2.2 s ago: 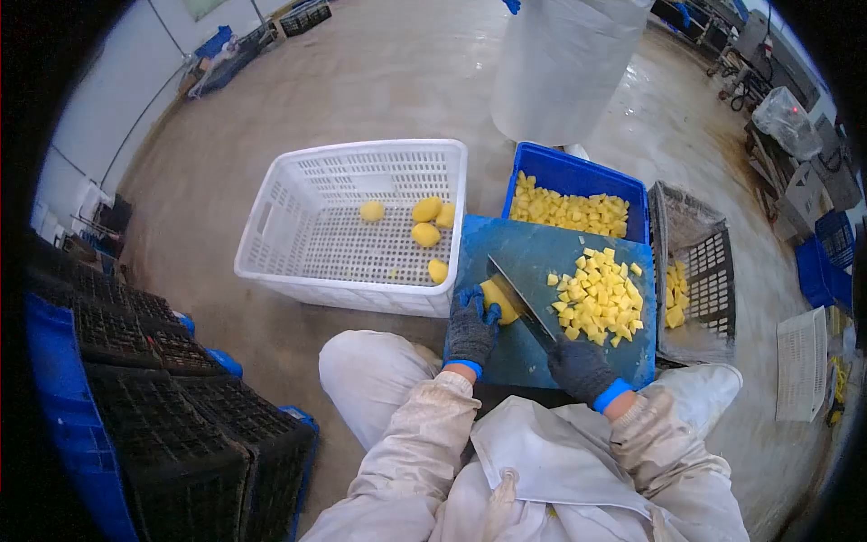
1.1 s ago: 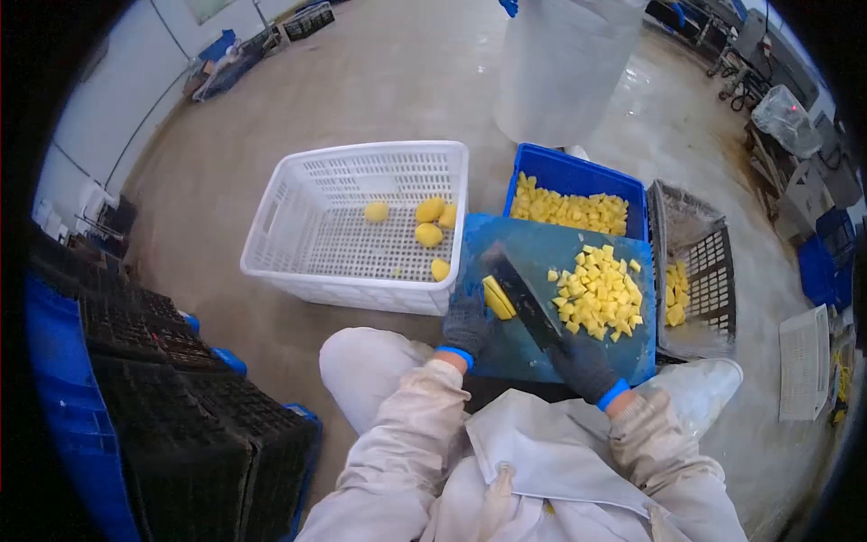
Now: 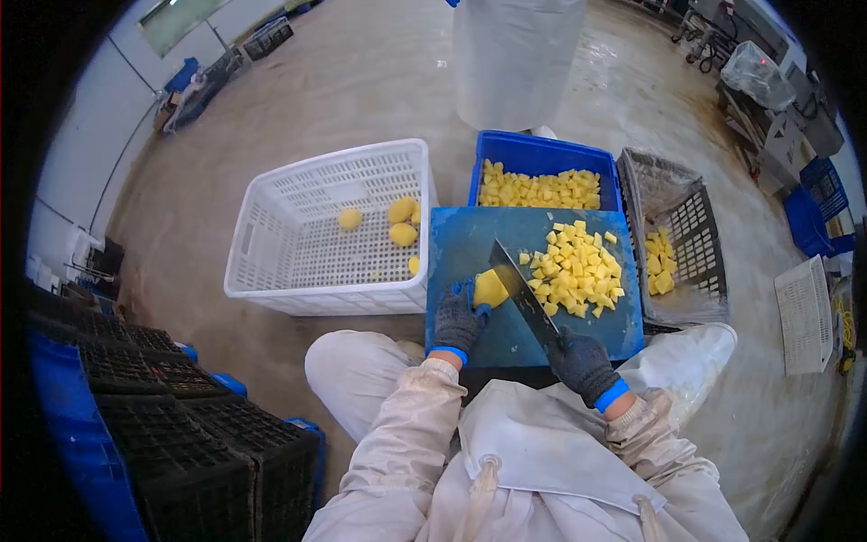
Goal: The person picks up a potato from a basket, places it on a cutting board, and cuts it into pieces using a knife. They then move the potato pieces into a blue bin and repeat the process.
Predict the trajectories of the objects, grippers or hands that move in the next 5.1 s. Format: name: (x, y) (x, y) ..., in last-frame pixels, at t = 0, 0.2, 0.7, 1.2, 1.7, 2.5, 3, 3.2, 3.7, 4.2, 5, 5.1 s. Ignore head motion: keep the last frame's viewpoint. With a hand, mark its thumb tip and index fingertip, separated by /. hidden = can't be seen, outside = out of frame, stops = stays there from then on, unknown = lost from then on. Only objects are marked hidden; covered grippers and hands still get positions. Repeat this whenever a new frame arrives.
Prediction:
steel cleaver: (524, 294) (518, 292) (512, 295) (504, 288) (497, 310) (628, 255) (628, 253) (641, 253) (636, 251) (624, 254) (636, 247) (635, 247)
peeled yellow potato piece: (490, 289) (489, 288) (488, 290) (489, 289) (492, 287) (502, 250) hidden hidden hidden hidden hidden hidden
peeled yellow potato: (415, 264) (415, 264) (415, 264) (415, 264) (415, 264) (415, 264) (415, 264) (415, 264) (433, 252) (464, 231) hidden hidden
left hand: (485, 307)/(470, 278) (486, 307)/(471, 281) (485, 306)/(470, 281) (481, 302)/(468, 276) (479, 308)/(468, 285) (517, 262)/(510, 232) (437, 117)/(431, 106) (387, 226)/(382, 224) (418, 247)/(398, 247) (472, 246)/(458, 213) (499, 287)/(477, 265) (498, 286)/(480, 267)
right hand: (551, 345)/(558, 340) (544, 346)/(552, 341) (539, 350)/(550, 349) (525, 340)/(535, 337) (518, 367)/(529, 361) (633, 317)/(628, 312) (634, 305)/(633, 306) (641, 311)/(640, 311) (634, 300)/(631, 305) (630, 317)/(629, 312) stops

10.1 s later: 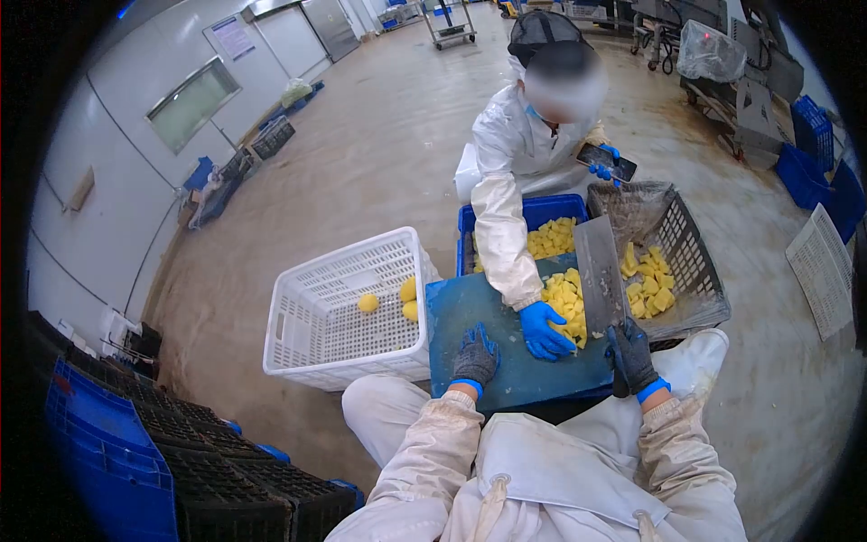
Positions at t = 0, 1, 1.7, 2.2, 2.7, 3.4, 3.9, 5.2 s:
steel cleaver: (601, 276) (502, 335) (498, 338) (495, 341) (491, 335) (481, 317) (479, 331) (475, 351)
peeled yellow potato: hidden (487, 339) (486, 338) (485, 338) (485, 336) (485, 336) (472, 350) (470, 354)
left hand: (493, 344)/(477, 323) (481, 336)/(474, 327) (481, 341)/(472, 329) (481, 339)/(472, 328) (483, 338)/(475, 327) (484, 338)/(475, 327) (472, 355)/(464, 338) (467, 367)/(456, 354)
right hand: (610, 327)/(611, 335) (522, 382)/(533, 377) (521, 383)/(532, 379) (520, 387)/(531, 384) (513, 379)/(527, 374) (497, 363)/(509, 361) (492, 379)/(503, 374) (501, 390)/(513, 388)

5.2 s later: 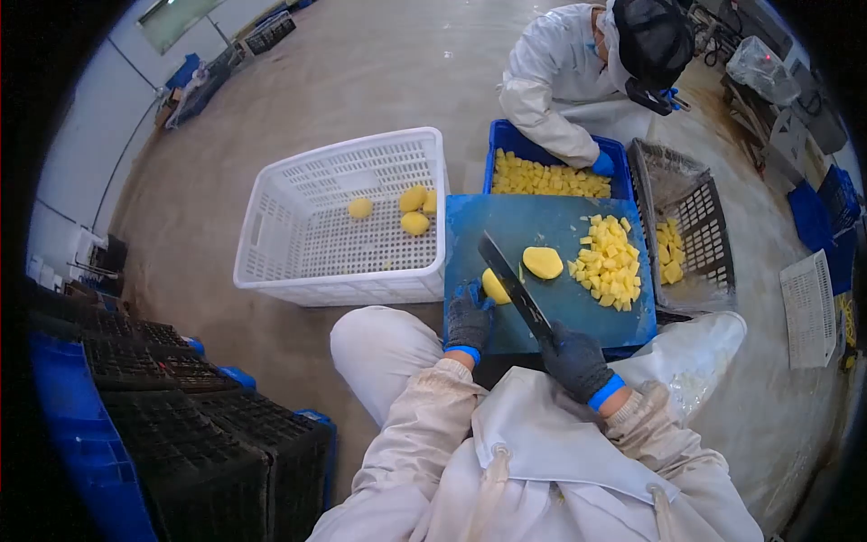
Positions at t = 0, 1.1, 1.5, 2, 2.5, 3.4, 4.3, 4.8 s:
steel cleaver: (516, 287) (586, 284) (545, 290) (530, 285) (532, 293) (525, 302) (638, 248) (638, 251)
peeled yellow potato: (494, 286) (509, 286) (509, 280) (509, 279) (506, 281) (507, 280) (505, 259) hidden
left hand: (489, 301)/(477, 284) (502, 301)/(501, 268) (507, 299)/(491, 273) (500, 297)/(489, 278) (500, 297)/(489, 278) (493, 298)/(486, 281) (527, 278)/(516, 248) (533, 180)/(525, 163)
right hand: (543, 339)/(551, 338) (601, 344)/(599, 340) (571, 339)/(576, 336) (557, 334)/(562, 330) (560, 343)/(568, 339) (553, 353)/(561, 350) (653, 310)/(650, 303) (648, 312)/(649, 298)

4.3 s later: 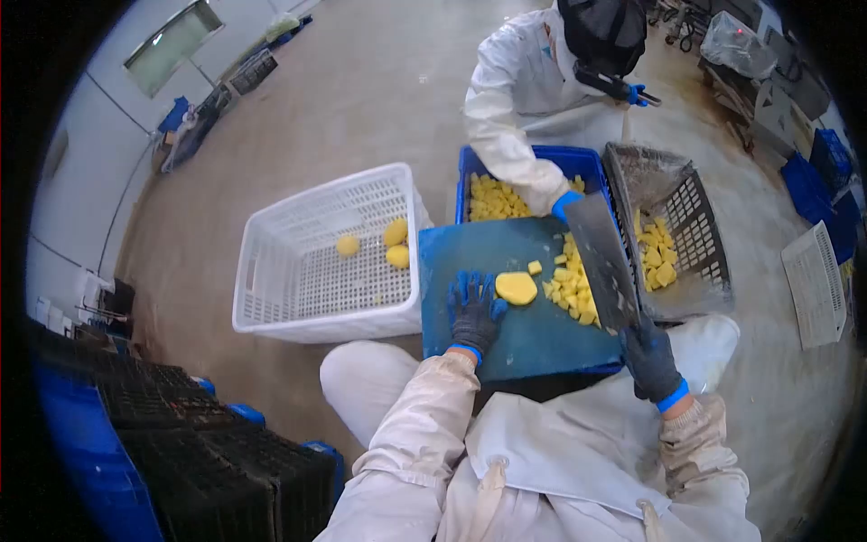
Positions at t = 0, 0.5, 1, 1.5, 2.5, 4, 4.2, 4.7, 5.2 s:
steel cleaver: (604, 266) (612, 264) (612, 259) (530, 304) (496, 311) (553, 311) (536, 315) (529, 325) (522, 319)
thick oval potato slice: (516, 287) (516, 287) (518, 287) (482, 311) (486, 310) (497, 314) (506, 304) stops
left hand: (501, 305)/(487, 276) (501, 204)/(492, 187) (541, 291)/(537, 262) (482, 323)/(466, 307) (482, 324)/(471, 319) (489, 332)/(499, 304) (510, 322)/(488, 293) (499, 326)/(483, 302) (498, 326)/(484, 303)
right hand: (625, 329)/(623, 321) (627, 327)/(627, 313) (630, 322)/(628, 310) (565, 362)/(565, 355) (518, 365)/(529, 360) (572, 371)/(574, 365) (556, 372)/(563, 366) (557, 374)/(564, 367) (550, 365)/(557, 357)

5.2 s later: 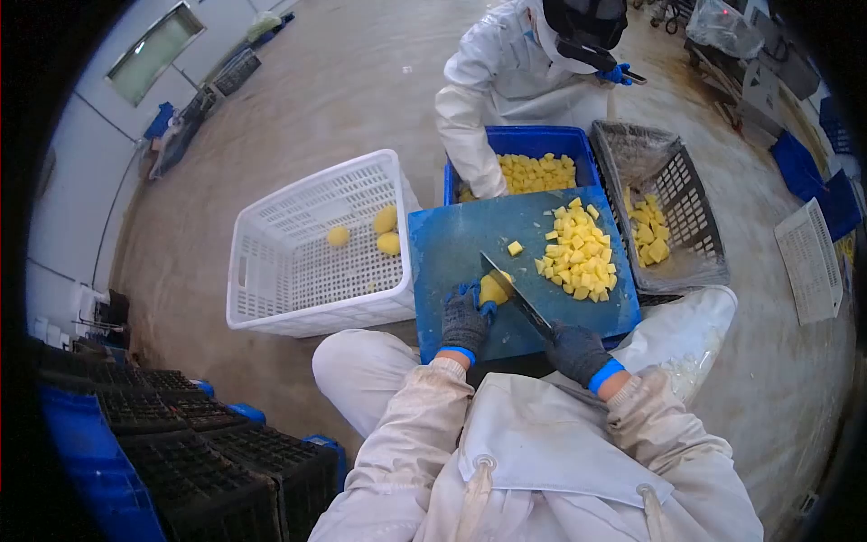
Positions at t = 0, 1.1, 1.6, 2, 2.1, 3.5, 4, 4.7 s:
steel cleaver: (516, 295) (510, 314) (508, 312) (512, 309) (512, 310) (604, 253) (577, 266) (576, 269)
thick oval potato slice: (496, 287) (494, 289) (495, 288) (494, 289) (495, 290) (503, 280) (492, 212) hidden
left hand: (492, 305)/(477, 283) (486, 308)/(475, 293) (484, 308)/(475, 296) (486, 309)/(476, 291) (486, 309)/(476, 291) (523, 287)/(493, 250) (501, 221)/(500, 202) (388, 149)/(390, 144)
right hand: (546, 341)/(554, 333) (545, 361)/(548, 353) (544, 365)/(548, 359) (542, 364)/(550, 356) (542, 363)/(551, 355) (622, 323)/(620, 314) (601, 325)/(603, 319) (598, 324)/(591, 319)

